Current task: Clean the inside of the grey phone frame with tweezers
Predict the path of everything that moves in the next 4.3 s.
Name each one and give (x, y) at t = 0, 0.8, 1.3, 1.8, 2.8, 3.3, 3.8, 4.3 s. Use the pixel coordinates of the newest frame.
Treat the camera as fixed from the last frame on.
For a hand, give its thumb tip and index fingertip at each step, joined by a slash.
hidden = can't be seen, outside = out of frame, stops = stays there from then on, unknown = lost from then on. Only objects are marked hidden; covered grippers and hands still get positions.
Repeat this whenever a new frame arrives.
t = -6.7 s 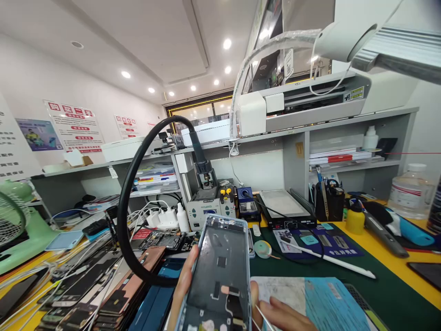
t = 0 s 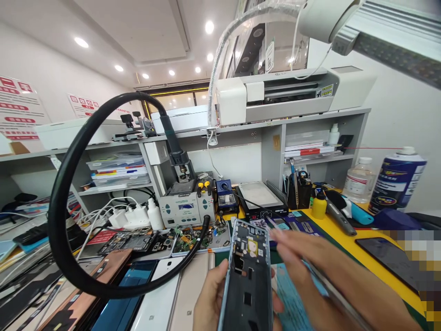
grey phone frame: (248, 280) (262, 284) (262, 288) (265, 296) (246, 266) (257, 266) (225, 255) (237, 270)
metal tweezers: (317, 276) (317, 247) (324, 250) (342, 247) (318, 252) (310, 243) (312, 231) (337, 272)
right hand: (283, 250)/(270, 240) (272, 240)/(264, 234) (273, 243)/(264, 233) (300, 226)/(293, 219) (275, 224)/(270, 218) (273, 242)/(268, 232) (279, 224)/(273, 223) (275, 265)/(268, 250)

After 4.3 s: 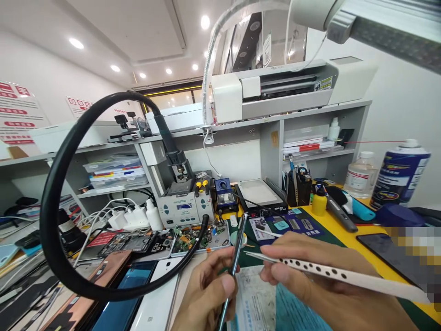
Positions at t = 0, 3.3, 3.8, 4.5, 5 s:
grey phone frame: (233, 271) hidden hidden (235, 279) (223, 256)
metal tweezers: (334, 274) hidden hidden (331, 295) (287, 280)

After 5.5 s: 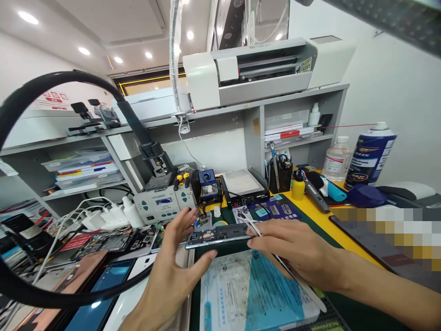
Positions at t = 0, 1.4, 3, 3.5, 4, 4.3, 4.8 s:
grey phone frame: (220, 235) (230, 258) (232, 254) (235, 254) (234, 256) stops
metal tweezers: (272, 250) (280, 241) (289, 259) (280, 270) (284, 261) (287, 256) (282, 255)
left hand: (209, 248)/(193, 210) (225, 280)/(230, 259) (224, 274)/(229, 249) (213, 272)/(227, 252) (209, 261)/(226, 244) (223, 276)/(225, 244) (212, 281)/(225, 249)
right hand: (262, 250)/(252, 249) (252, 253)/(257, 251) (258, 271)/(252, 271) (259, 284)/(254, 278) unknown

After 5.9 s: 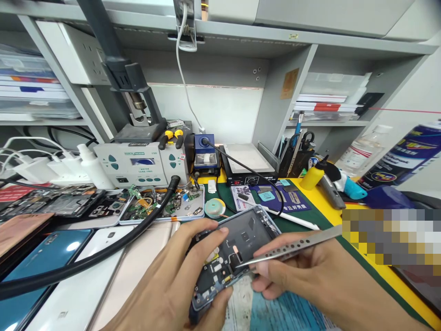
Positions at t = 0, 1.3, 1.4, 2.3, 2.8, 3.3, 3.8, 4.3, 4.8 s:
grey phone frame: (233, 256) (230, 249) stops
left hand: (212, 271)/(226, 233) (210, 273)/(226, 236) (211, 272)/(228, 236) (212, 278)/(228, 239) (212, 278)/(229, 241) (211, 278)/(230, 243) (212, 277)/(232, 242) (212, 278)/(231, 240) (224, 282)/(233, 232)
right hand: (249, 264)/(253, 261) (265, 267)/(255, 256) (262, 271)/(253, 260) (255, 269)/(248, 266) (254, 269)/(248, 267) (253, 268)/(248, 266) (255, 269)/(248, 267) (254, 267)/(250, 267) (264, 266)/(261, 266)

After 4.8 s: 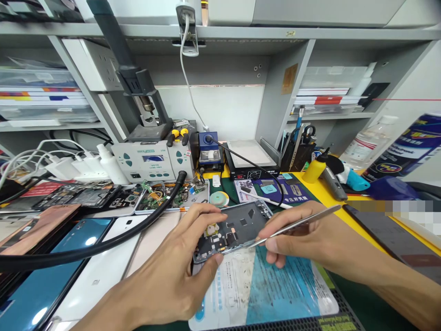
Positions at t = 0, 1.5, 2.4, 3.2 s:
left hand: (227, 259)/(234, 216) (214, 255)/(228, 222) (216, 251)/(229, 219) (213, 244)/(227, 224)
right hand: (261, 243)/(259, 245) (250, 248)/(245, 247) (251, 237)/(248, 239) (255, 250)/(250, 254)

